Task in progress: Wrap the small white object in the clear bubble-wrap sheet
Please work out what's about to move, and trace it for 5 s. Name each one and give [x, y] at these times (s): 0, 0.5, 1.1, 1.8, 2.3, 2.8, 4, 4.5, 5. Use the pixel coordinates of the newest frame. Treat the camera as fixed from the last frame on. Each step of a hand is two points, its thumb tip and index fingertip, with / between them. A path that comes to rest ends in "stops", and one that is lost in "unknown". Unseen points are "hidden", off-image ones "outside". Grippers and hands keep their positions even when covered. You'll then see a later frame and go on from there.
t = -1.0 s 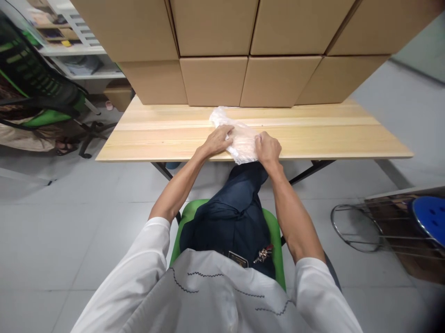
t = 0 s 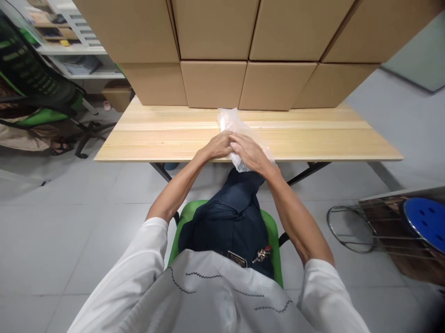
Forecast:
clear bubble-wrap sheet: [245, 139] [243, 144] [238, 139] [235, 136] [235, 136] [235, 137] [239, 139] [237, 138] [238, 143]
small white oval case: hidden hidden [226, 143] [216, 144] [214, 143] hidden [212, 144] hidden hidden
left hand: [233, 147]/[239, 143] [233, 148]/[240, 146] [226, 147]/[229, 144] [216, 147]/[219, 146] [218, 145]/[219, 141] [218, 139]/[221, 138] [209, 151]/[218, 142] [225, 144]/[227, 135] [216, 144]/[218, 144]
right hand: [232, 142]/[226, 137] [239, 133]/[239, 128] [245, 134]/[250, 126] [245, 134]/[250, 126] [248, 132]/[252, 127] [244, 133]/[249, 125] [233, 142]/[237, 132] [234, 142]/[237, 132] [240, 141]/[246, 133]

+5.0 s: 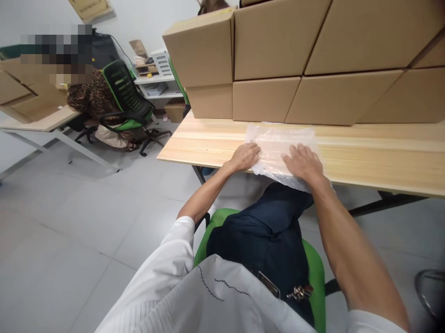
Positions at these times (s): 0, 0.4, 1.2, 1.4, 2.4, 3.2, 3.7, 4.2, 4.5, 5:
left hand: [256, 154]/[257, 155] [254, 155]/[257, 154] [236, 151]/[240, 150] [235, 151]/[240, 150] [252, 145]/[250, 148] [249, 155]/[252, 147] [251, 152]/[250, 145] [251, 147]/[247, 143] stops
right hand: [284, 154]/[291, 146] [294, 154]/[302, 146] [296, 153]/[304, 146] [296, 153]/[304, 147] [296, 154]/[301, 148] [297, 153]/[304, 146] [302, 152]/[313, 145] [305, 153]/[318, 146] stops

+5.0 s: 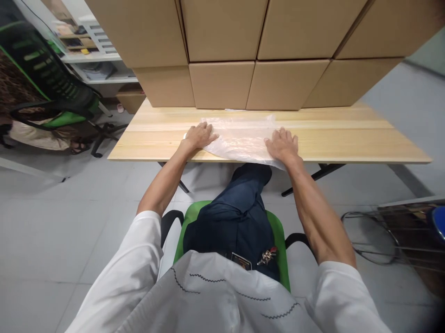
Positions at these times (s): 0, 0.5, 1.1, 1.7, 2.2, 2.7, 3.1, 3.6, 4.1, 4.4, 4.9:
clear bubble-wrap sheet: [243, 140] [247, 139] [247, 141] [253, 145] [257, 148] [259, 142] [261, 143] [264, 143] [268, 145] [268, 144] [267, 141]
left hand: [215, 135]/[210, 130] [214, 137]/[211, 130] [216, 136]/[211, 132] [209, 125]/[208, 129] [220, 124]/[217, 126] [226, 110]/[221, 117] [230, 110]/[222, 120] [226, 105]/[220, 122] [226, 106]/[222, 122] [227, 107]/[219, 123] [228, 102]/[221, 121]
right hand: [264, 138]/[273, 130] [226, 136]/[227, 126] [256, 130]/[263, 122] [263, 132]/[267, 125] [256, 129]/[256, 119] [225, 117]/[225, 124] [229, 114]/[235, 124] [237, 108]/[242, 125] [246, 114]/[249, 127] [241, 115]/[239, 118] [226, 125]/[227, 132]

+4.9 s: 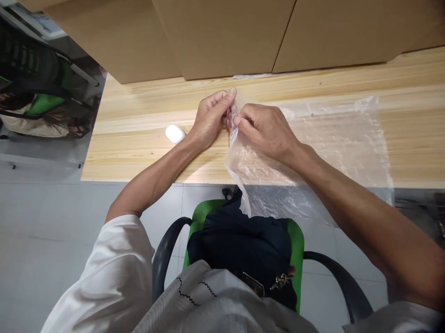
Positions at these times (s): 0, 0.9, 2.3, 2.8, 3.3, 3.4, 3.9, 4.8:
clear bubble-wrap sheet: [309, 156] [315, 156] [321, 147] [327, 148] [330, 149] [329, 150] [330, 162] [318, 172]
left hand: [236, 78]/[226, 111] [243, 116]/[234, 114] [248, 128]/[252, 101] [253, 150]/[238, 143] [252, 140]/[243, 143] [254, 137]/[242, 141] [257, 133]/[244, 137] [253, 136]/[242, 141]
right hand: [235, 118]/[236, 129] [260, 130]/[255, 112] [278, 117]/[274, 100] [281, 118]/[272, 101] [280, 135]/[271, 116] [275, 165]/[268, 136] [270, 174]/[261, 174] [270, 191]/[260, 181]

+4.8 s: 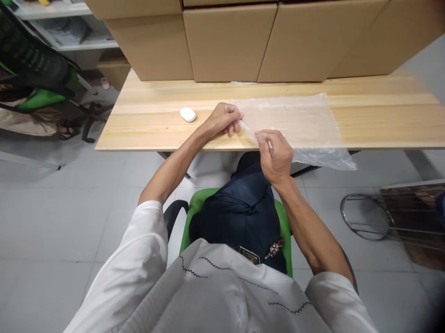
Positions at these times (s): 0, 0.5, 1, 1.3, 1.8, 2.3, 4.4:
clear bubble-wrap sheet: [289, 129] [291, 130] [292, 128] [294, 127] [291, 128] [283, 128] [267, 142]
left hand: [247, 115]/[238, 119] [250, 104]/[239, 119] [264, 133]/[253, 134] [266, 130]/[248, 136] [261, 126]/[243, 134] [242, 120]/[228, 137] [217, 163]/[211, 170]
right hand: [261, 138]/[253, 139] [277, 124]/[267, 133] [282, 123]/[266, 138] [279, 127]/[267, 141] [272, 140]/[264, 143] [250, 151]/[246, 157] unknown

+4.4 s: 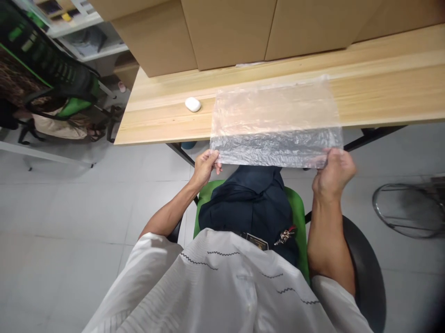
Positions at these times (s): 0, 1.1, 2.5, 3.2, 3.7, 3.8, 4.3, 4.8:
clear bubble-wrap sheet: [274, 124] [272, 125] [261, 130] [258, 127] [260, 127] [261, 127] [266, 128] [264, 125]
left hand: [221, 150]/[217, 159] [216, 148]/[211, 162] [207, 151]/[198, 160] [204, 149]/[197, 154] [207, 147]/[200, 152] [208, 146]/[202, 152] stops

